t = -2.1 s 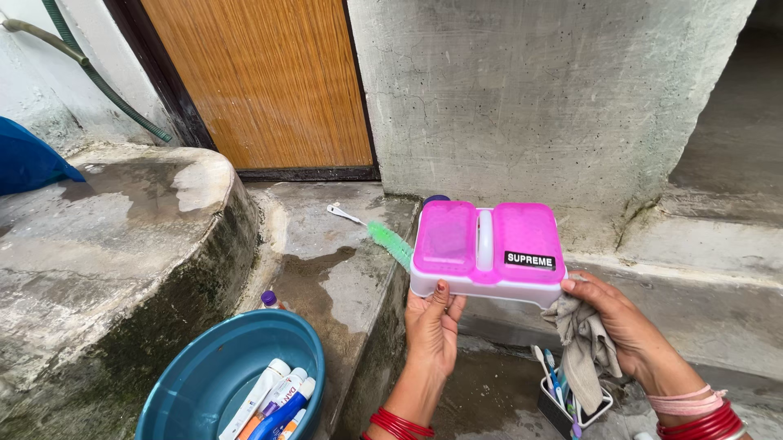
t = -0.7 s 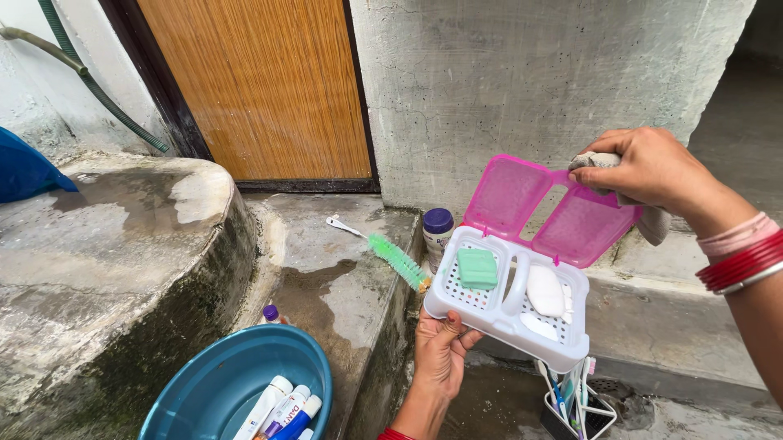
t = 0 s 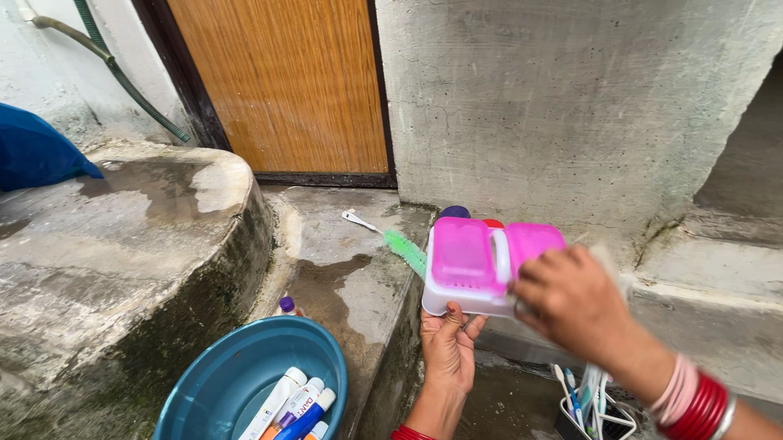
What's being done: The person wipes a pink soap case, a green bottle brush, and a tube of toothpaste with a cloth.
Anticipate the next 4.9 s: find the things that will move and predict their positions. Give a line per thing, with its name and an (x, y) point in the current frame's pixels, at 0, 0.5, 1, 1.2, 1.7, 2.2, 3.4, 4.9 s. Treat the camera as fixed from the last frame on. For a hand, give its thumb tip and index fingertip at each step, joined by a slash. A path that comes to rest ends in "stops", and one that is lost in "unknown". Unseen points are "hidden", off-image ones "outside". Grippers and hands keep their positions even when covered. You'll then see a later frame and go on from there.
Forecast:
pink and white soap case: (489, 266) (487, 257) (507, 263) (512, 261) (514, 277) (512, 287) (466, 285) (460, 264)
grey cloth: (599, 269) (604, 364) (610, 369) (610, 365) (630, 368) (624, 369) (541, 331) (500, 326)
left hand: (456, 299)/(446, 287) (445, 297)/(436, 285) (464, 300)/(450, 279) (466, 294)/(459, 276) (463, 298)/(458, 293) (429, 287)/(451, 286) (406, 300)/(423, 294) (393, 296)/(416, 282)
right hand: (515, 313)/(509, 285) (596, 278)/(585, 289) (588, 288)/(579, 306) (592, 293)/(578, 304) (593, 307)/(584, 311) (602, 311)/(592, 319) (555, 298)/(540, 296) (510, 303)/(514, 267)

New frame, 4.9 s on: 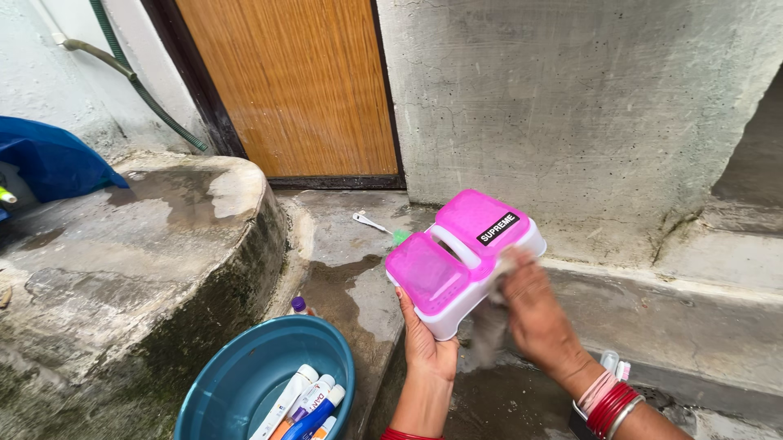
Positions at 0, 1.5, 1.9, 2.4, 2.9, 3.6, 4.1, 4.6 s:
pink and white soap case: (462, 260) (480, 365) (480, 365) (489, 373) (486, 384) (467, 323) (472, 325) (468, 336)
grey cloth: (492, 315) (530, 357) (575, 385) (561, 427) outside outside outside hidden
left hand: (397, 292)/(421, 279) (417, 341)/(423, 317) (444, 364)/(438, 347) (481, 380)/(452, 361) (459, 399)/(450, 378) (459, 367)/(450, 337) (458, 366)/(453, 334) (462, 357)/(468, 333)
right hand: (512, 297)/(512, 261) (519, 322)/(515, 314) (569, 358)/(566, 338) outside (546, 427)/(544, 428) (512, 326)/(514, 303) (537, 308)/(540, 287) (505, 369)/(501, 332)

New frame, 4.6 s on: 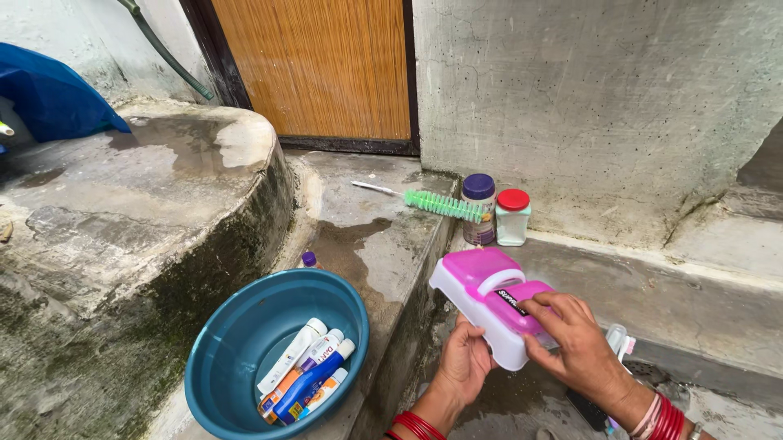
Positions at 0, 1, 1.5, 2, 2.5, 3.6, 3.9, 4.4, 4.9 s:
pink and white soap case: (495, 303) (517, 281) (518, 303) (519, 291) (501, 270) (532, 285) (532, 307) (519, 308) (468, 273)
grey cloth: hidden hidden hidden hidden hidden (496, 326) (557, 210) (479, 274) (569, 269)
left hand: (479, 327)/(486, 305) (442, 305)/(457, 305) (418, 268)/(459, 257) (439, 266)/(461, 278) (469, 294)/(452, 277) (505, 317)/(480, 287) (502, 321)/(478, 293) (484, 315)/(467, 292) (431, 292)/(423, 285)
right hand: (525, 342)/(525, 303) (556, 328)/(570, 274) (559, 348)/(573, 288) (570, 334)/(559, 301) (575, 317)/(568, 285) (514, 318)/(491, 290) (583, 225)/(582, 204) (502, 282)/(486, 254) (578, 258)/(575, 239)

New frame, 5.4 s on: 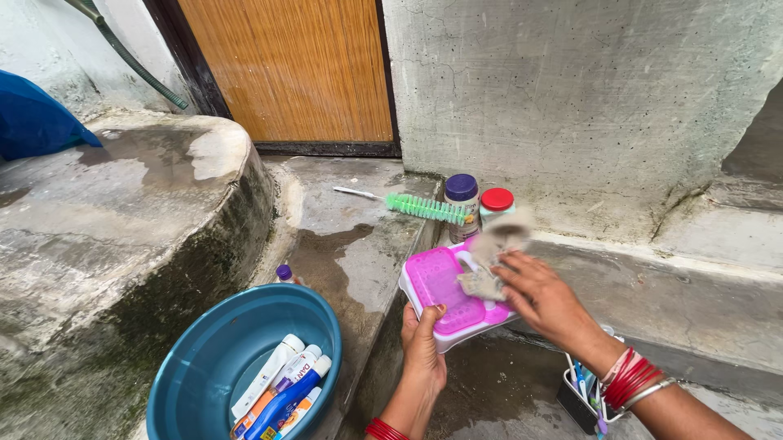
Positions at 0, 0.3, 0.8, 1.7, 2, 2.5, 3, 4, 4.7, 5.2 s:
pink and white soap case: (455, 291) (474, 284) (456, 269) (529, 276) (575, 283) (566, 269) (563, 260) (611, 263) stops
grey cloth: (492, 257) (585, 328) (469, 316) (568, 318) (615, 318) (578, 286) (557, 270) (530, 269) (531, 312) (459, 293)
left hand: (441, 308)/(430, 293) (435, 303)/(430, 294) (427, 300)/(440, 295) (516, 295)/(500, 276) (531, 286)/(508, 276) (513, 326)/(510, 294) (510, 341)/(506, 303) (501, 262)/(513, 272) (419, 282)/(411, 268) (279, 291)/(290, 283)
right hand: (509, 287)/(500, 262) (567, 261)/(564, 249) (475, 333)/(471, 313) (548, 284)/(559, 281) (596, 281)/(607, 285) (577, 262)/(589, 269) (562, 255)/(576, 265) (539, 259)/(546, 245) (532, 276)/(526, 264) (469, 257)/(481, 271)

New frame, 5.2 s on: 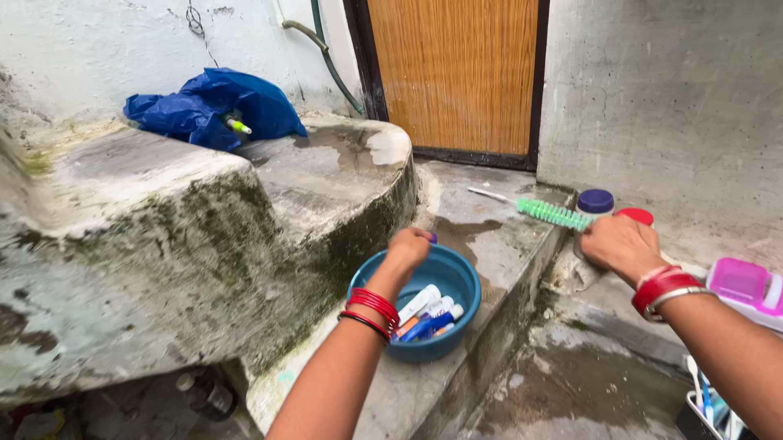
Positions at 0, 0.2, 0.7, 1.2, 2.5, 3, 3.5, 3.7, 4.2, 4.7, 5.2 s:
grey cloth: (575, 266) (589, 288) (562, 260) (553, 264) (612, 208) (600, 220) (614, 212) (619, 330) (679, 261) (737, 255) (720, 267)
green bottle brush: (541, 210) (541, 210) (541, 210) (525, 211) (573, 202) (577, 210) (578, 222) (585, 234) (576, 237) (554, 257) (557, 245)
left hand: (426, 241)/(433, 239) (471, 237)/(476, 226) (531, 242)/(527, 232) (534, 240)/(528, 235) (589, 206)/(599, 196) (601, 225)/(604, 223) (590, 222)/(599, 226) (594, 219)/(604, 215) (591, 248)/(580, 222) (580, 266)/(603, 250) (601, 250)/(612, 252)
right hand: (590, 236)/(598, 251) (590, 260)/(608, 260) (560, 241)/(565, 203) (559, 239)/(566, 233) (641, 249)/(629, 214) (632, 252)/(628, 229) (605, 259)/(618, 231) (587, 282)/(596, 251) (723, 231)/(741, 232) (760, 264)/(750, 239) (732, 270)/(736, 257)

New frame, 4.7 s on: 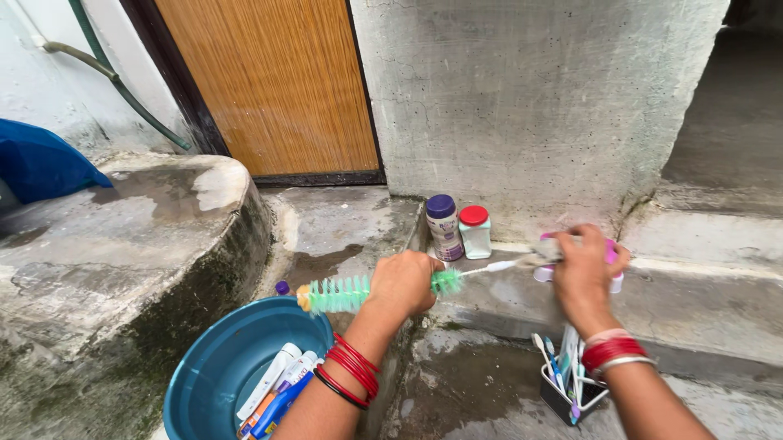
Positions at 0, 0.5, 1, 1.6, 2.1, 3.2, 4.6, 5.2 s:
grey cloth: (544, 253) (535, 265) (532, 275) (494, 322) (489, 325) (502, 265) (599, 228) (539, 268)
green bottle brush: (398, 288) (398, 276) (400, 266) (406, 240) (396, 213) (478, 270) (504, 258) (499, 281)
left hand: (422, 293)/(441, 270) (438, 272)/(448, 272) (441, 273)/(447, 271) (446, 264)/(457, 267) (435, 230)/(379, 230) (470, 277)/(488, 265) (483, 272)/(479, 266) (490, 292)/(496, 273)
right hand: (560, 258)/(549, 237) (544, 266)/(544, 254) (528, 280)/(541, 262) (491, 302)/(485, 280) (491, 303)/(485, 300) (534, 267)/(510, 248) (594, 243)/(605, 218) (538, 283)/(535, 248)

